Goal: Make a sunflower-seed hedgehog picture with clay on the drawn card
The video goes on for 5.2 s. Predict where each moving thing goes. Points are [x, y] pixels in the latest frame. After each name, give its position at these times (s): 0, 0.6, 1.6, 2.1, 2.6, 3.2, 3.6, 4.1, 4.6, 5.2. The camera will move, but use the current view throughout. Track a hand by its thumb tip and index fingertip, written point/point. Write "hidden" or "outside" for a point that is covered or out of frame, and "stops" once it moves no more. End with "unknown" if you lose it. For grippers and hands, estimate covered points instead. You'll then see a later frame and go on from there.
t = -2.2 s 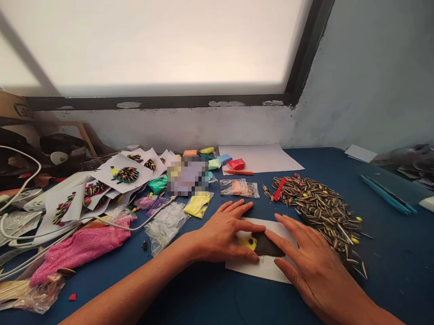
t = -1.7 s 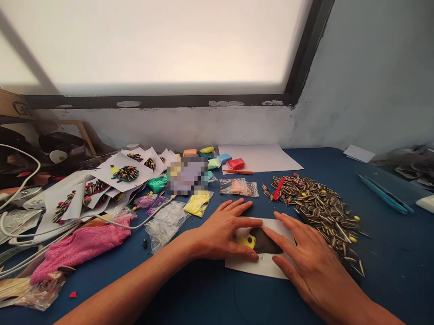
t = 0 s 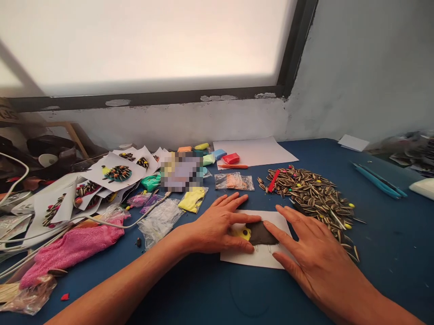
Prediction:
right hand: [276, 246]/[266, 223] [282, 247]/[271, 223] [284, 246]/[271, 226] [282, 241]/[269, 223] [278, 247]/[264, 224] [272, 259]/[255, 237] [271, 262]/[251, 243] [272, 256]/[258, 232] [269, 243]/[256, 230] [266, 247]/[254, 230]

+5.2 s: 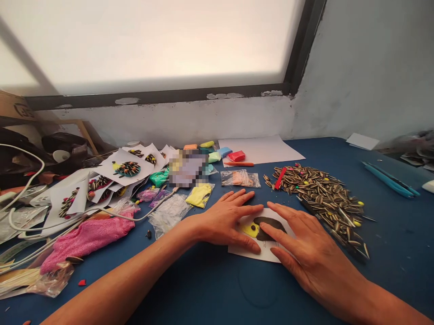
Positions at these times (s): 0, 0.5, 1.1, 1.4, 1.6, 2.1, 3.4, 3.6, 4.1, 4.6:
right hand: [275, 242]/[262, 226] [266, 245]/[255, 224] [267, 240]/[254, 220] [281, 250]/[268, 226] [281, 258]/[264, 234] [275, 256]/[260, 229] [281, 259]/[267, 233] [283, 254]/[269, 234] [290, 249]/[279, 228] [286, 250]/[273, 228]

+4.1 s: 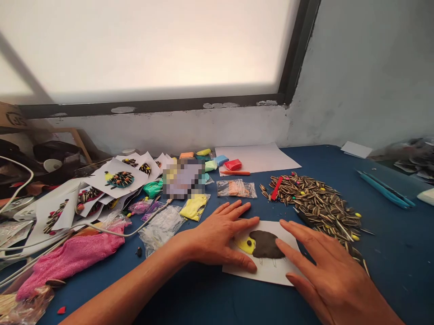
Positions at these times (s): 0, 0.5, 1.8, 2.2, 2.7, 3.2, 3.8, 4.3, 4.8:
right hand: [287, 267]/[275, 243] [283, 267]/[269, 243] [278, 267]/[268, 245] [284, 264]/[275, 242] [284, 266]/[273, 247] [285, 265]/[275, 243] [283, 264]/[272, 242] [292, 268]/[280, 240] [292, 272]/[278, 245]

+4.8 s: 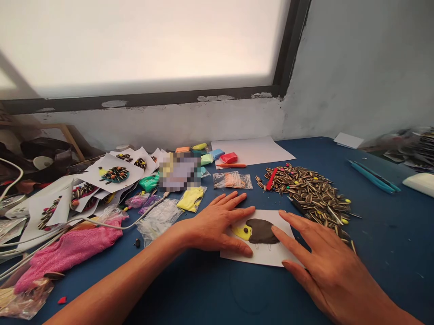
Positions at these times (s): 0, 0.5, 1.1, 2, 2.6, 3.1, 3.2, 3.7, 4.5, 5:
right hand: [286, 254]/[273, 230] [282, 259]/[265, 240] [280, 263]/[261, 241] [270, 264]/[254, 248] [263, 266]/[248, 241] [266, 258]/[254, 229] [269, 251]/[257, 227] [266, 250]/[254, 227] [267, 252]/[252, 232] [264, 252]/[255, 226]

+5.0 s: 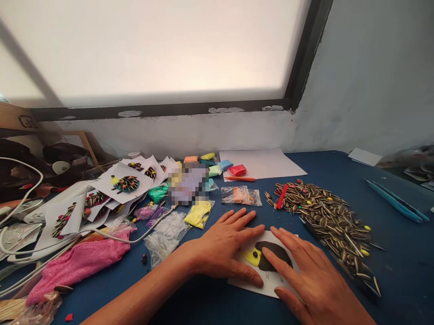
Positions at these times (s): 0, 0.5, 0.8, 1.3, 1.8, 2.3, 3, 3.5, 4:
right hand: [274, 282]/[264, 251] [269, 271]/[257, 246] [265, 275]/[258, 242] [291, 283]/[281, 249] [291, 285]/[281, 254] [294, 285]/[281, 253] [281, 264]/[270, 242] [272, 264]/[265, 237] [267, 267]/[258, 238]

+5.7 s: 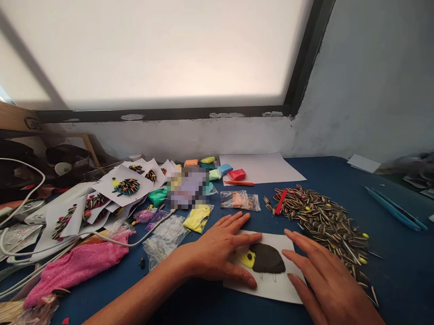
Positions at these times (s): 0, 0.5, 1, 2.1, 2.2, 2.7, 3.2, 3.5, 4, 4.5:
right hand: [290, 277]/[279, 254] [286, 288]/[274, 260] [289, 290]/[279, 261] [293, 260]/[284, 229] [292, 243]/[282, 218] [278, 231]/[268, 228] [293, 223]/[291, 232] [297, 215]/[293, 219] [291, 212]/[290, 201] [284, 211]/[284, 199]

